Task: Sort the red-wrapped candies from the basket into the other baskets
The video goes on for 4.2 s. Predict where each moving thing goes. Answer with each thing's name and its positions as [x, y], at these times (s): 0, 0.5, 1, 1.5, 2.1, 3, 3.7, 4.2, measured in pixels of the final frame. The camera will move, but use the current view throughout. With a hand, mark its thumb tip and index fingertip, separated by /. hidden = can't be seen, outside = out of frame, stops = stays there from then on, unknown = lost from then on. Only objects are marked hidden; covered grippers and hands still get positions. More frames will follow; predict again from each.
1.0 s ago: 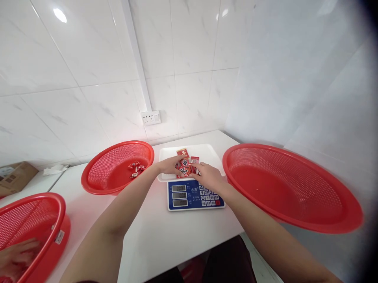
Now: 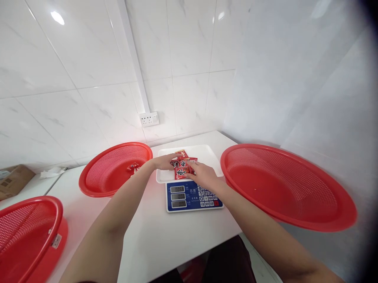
left hand: [172, 168]/[183, 155] [185, 161]/[188, 160] [184, 169]/[183, 158] [184, 169]/[183, 161] [191, 167]/[188, 157] [180, 170]/[184, 159] [182, 156]/[188, 155] [182, 162]/[185, 159]
right hand: [185, 173]/[186, 161] [186, 174]/[188, 165] [189, 170]/[191, 162] [190, 169]/[191, 159] [198, 168]/[198, 162] [195, 170]/[194, 158] stops

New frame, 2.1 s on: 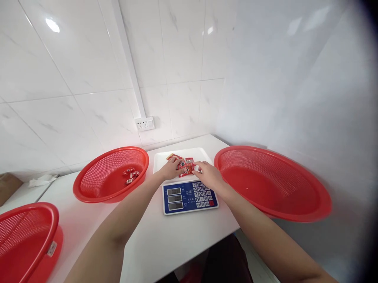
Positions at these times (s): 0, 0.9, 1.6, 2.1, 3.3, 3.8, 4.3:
red plastic basket with candies: [111, 174] [111, 174] [111, 174] [111, 174] [90, 172] [86, 173] [86, 173]
small red-and-white wrapped candy: [197, 168] hidden hidden hidden [207, 187] [206, 187] [196, 168]
left hand: [186, 170]/[183, 160] [176, 173]/[180, 162] [178, 159]/[184, 158] [177, 164]/[181, 162] [128, 170]/[128, 166] [190, 171]/[189, 168] [183, 170]/[180, 162]
right hand: [194, 170]/[193, 164] [190, 172]/[189, 161] [192, 171]/[192, 161] [191, 170]/[192, 160] [200, 186]/[198, 178] [199, 186]/[197, 179] [192, 171]/[190, 161]

